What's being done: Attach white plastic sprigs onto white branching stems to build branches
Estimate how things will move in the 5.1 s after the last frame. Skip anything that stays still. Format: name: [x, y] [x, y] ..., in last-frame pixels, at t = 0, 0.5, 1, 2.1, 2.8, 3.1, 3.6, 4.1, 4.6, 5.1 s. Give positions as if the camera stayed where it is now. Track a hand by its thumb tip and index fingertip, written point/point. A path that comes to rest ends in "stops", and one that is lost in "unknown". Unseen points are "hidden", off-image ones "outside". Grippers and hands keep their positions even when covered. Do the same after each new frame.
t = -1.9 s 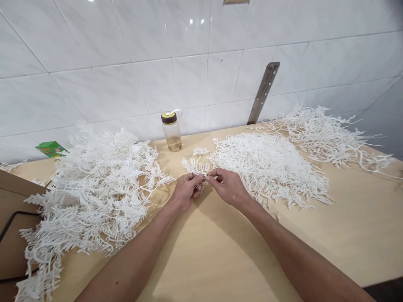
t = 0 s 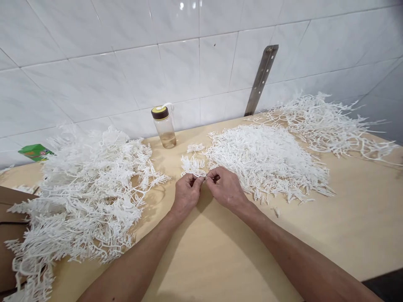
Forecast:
left hand: [203, 177]/[200, 184] [203, 177]/[200, 184] [202, 177]/[199, 186] [201, 171]/[199, 181] [202, 178]/[199, 185] [203, 180]/[198, 186] [197, 175]/[192, 182] [197, 175]/[191, 182] [193, 168]/[189, 174] [200, 176]/[203, 169]
right hand: [209, 179]/[209, 181] [209, 175]/[208, 178] [208, 176]/[209, 179] [200, 176]/[206, 182] [210, 181]/[209, 185] [211, 182]/[211, 186] [200, 179]/[200, 188] [199, 180]/[199, 190] [210, 173]/[207, 175] [211, 175]/[206, 178]

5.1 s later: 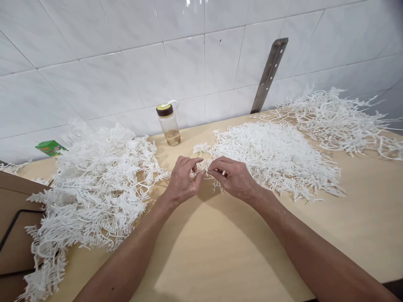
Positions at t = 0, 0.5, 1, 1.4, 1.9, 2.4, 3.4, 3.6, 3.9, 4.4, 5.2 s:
white plastic branching stem with sprigs: [203, 170] [205, 176] [204, 178] [204, 180] [205, 179] [201, 178] [198, 181] [199, 181] [199, 178] [202, 171] [200, 175]
left hand: [202, 172]/[206, 165] [204, 170]/[203, 175] [205, 172]/[198, 182] [206, 172]/[198, 182] [204, 173]/[196, 183] [202, 172]/[194, 180] [201, 170]/[198, 178] [200, 169]/[198, 179] [200, 168]/[196, 179] [203, 173]/[196, 183] [199, 169]/[198, 182]
right hand: [213, 171]/[209, 174] [210, 171]/[208, 172] [208, 169]/[207, 173] [208, 169]/[206, 173] [209, 171]/[207, 175] [207, 167]/[205, 171] [204, 169]/[200, 170] [203, 171]/[200, 173] [203, 171]/[201, 174] [208, 176]/[208, 181] [239, 154]/[240, 155]

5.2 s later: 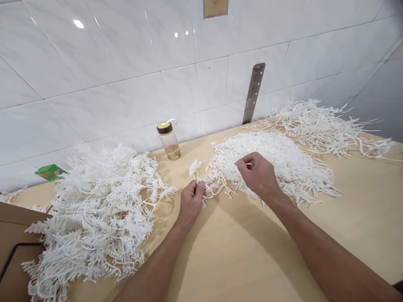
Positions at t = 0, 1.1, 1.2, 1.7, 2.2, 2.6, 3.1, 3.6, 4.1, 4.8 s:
white plastic branching stem with sprigs: [205, 188] [207, 187] [207, 187] [205, 190] [207, 190] [207, 190] [205, 186] [204, 188] [202, 190] [197, 189]
left hand: [203, 182]/[204, 195] [207, 182]/[203, 195] [207, 182]/[202, 195] [204, 182]/[203, 194] [207, 183]/[204, 195] [208, 184]/[203, 195] [203, 185]/[201, 196] [200, 180]/[201, 190] [202, 180]/[203, 190] [196, 178]/[196, 188]
right hand: [239, 164]/[240, 165] [212, 187]/[210, 192] [212, 187]/[210, 192] [213, 184]/[212, 185] [212, 188]/[210, 193] [211, 191]/[213, 198] [208, 190]/[207, 197] [222, 176]/[223, 181] [212, 184]/[209, 184] [203, 199]/[202, 206]

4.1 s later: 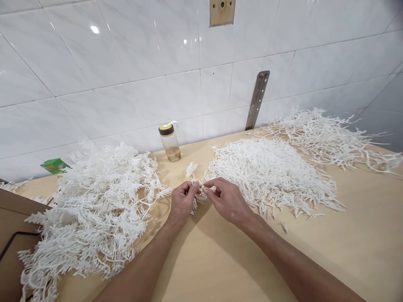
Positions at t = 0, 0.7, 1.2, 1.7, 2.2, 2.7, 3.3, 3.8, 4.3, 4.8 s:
white plastic branching stem with sprigs: [199, 193] [193, 192] [196, 189] [195, 189] [196, 189] [199, 184] [195, 182] [194, 184] [200, 187] [201, 186]
left hand: [200, 183]/[199, 193] [194, 180]/[193, 191] [192, 177]/[198, 185] [188, 176]/[194, 179] [190, 177]/[197, 182] [202, 187]/[197, 193] [196, 182]/[193, 190] [199, 183]/[192, 190] [204, 186]/[199, 194] [204, 190]/[197, 198]
right hand: [209, 188]/[206, 188] [199, 202]/[197, 209] [257, 164]/[258, 165] [215, 188]/[211, 187] [211, 190]/[209, 195] [215, 182]/[213, 185] [214, 184]/[207, 172] [205, 187]/[200, 185] [206, 188]/[205, 192] [209, 190]/[207, 194]

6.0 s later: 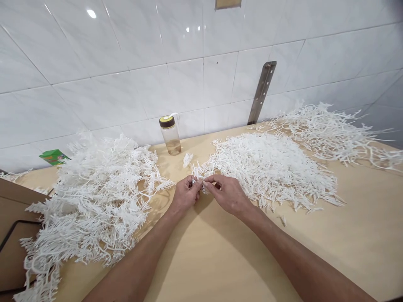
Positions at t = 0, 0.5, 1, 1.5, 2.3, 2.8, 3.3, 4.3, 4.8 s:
right hand: [207, 183]/[203, 184] [208, 187]/[207, 191] [229, 173]/[229, 176] [209, 181]/[205, 181] [207, 186]/[207, 191] [203, 186]/[206, 191] [207, 184]/[210, 189] [207, 188]/[203, 191] [206, 188]/[203, 191]

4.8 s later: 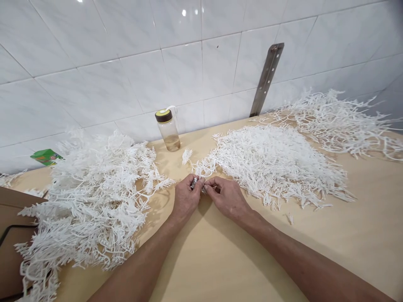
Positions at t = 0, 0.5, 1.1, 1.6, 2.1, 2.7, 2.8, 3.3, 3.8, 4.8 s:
white plastic branching stem with sprigs: [200, 179] [201, 177] [200, 177] [200, 176] [201, 173] [201, 174] [201, 174] [197, 171] [199, 173] [203, 175]
right hand: [208, 187]/[205, 190] [208, 185]/[204, 189] [208, 186]/[207, 191] [208, 183]/[206, 187] [210, 181]/[208, 183] [207, 184]/[206, 187] [207, 183]/[207, 187] [248, 162]/[247, 160] [207, 182]/[204, 182] [209, 185]/[210, 192]

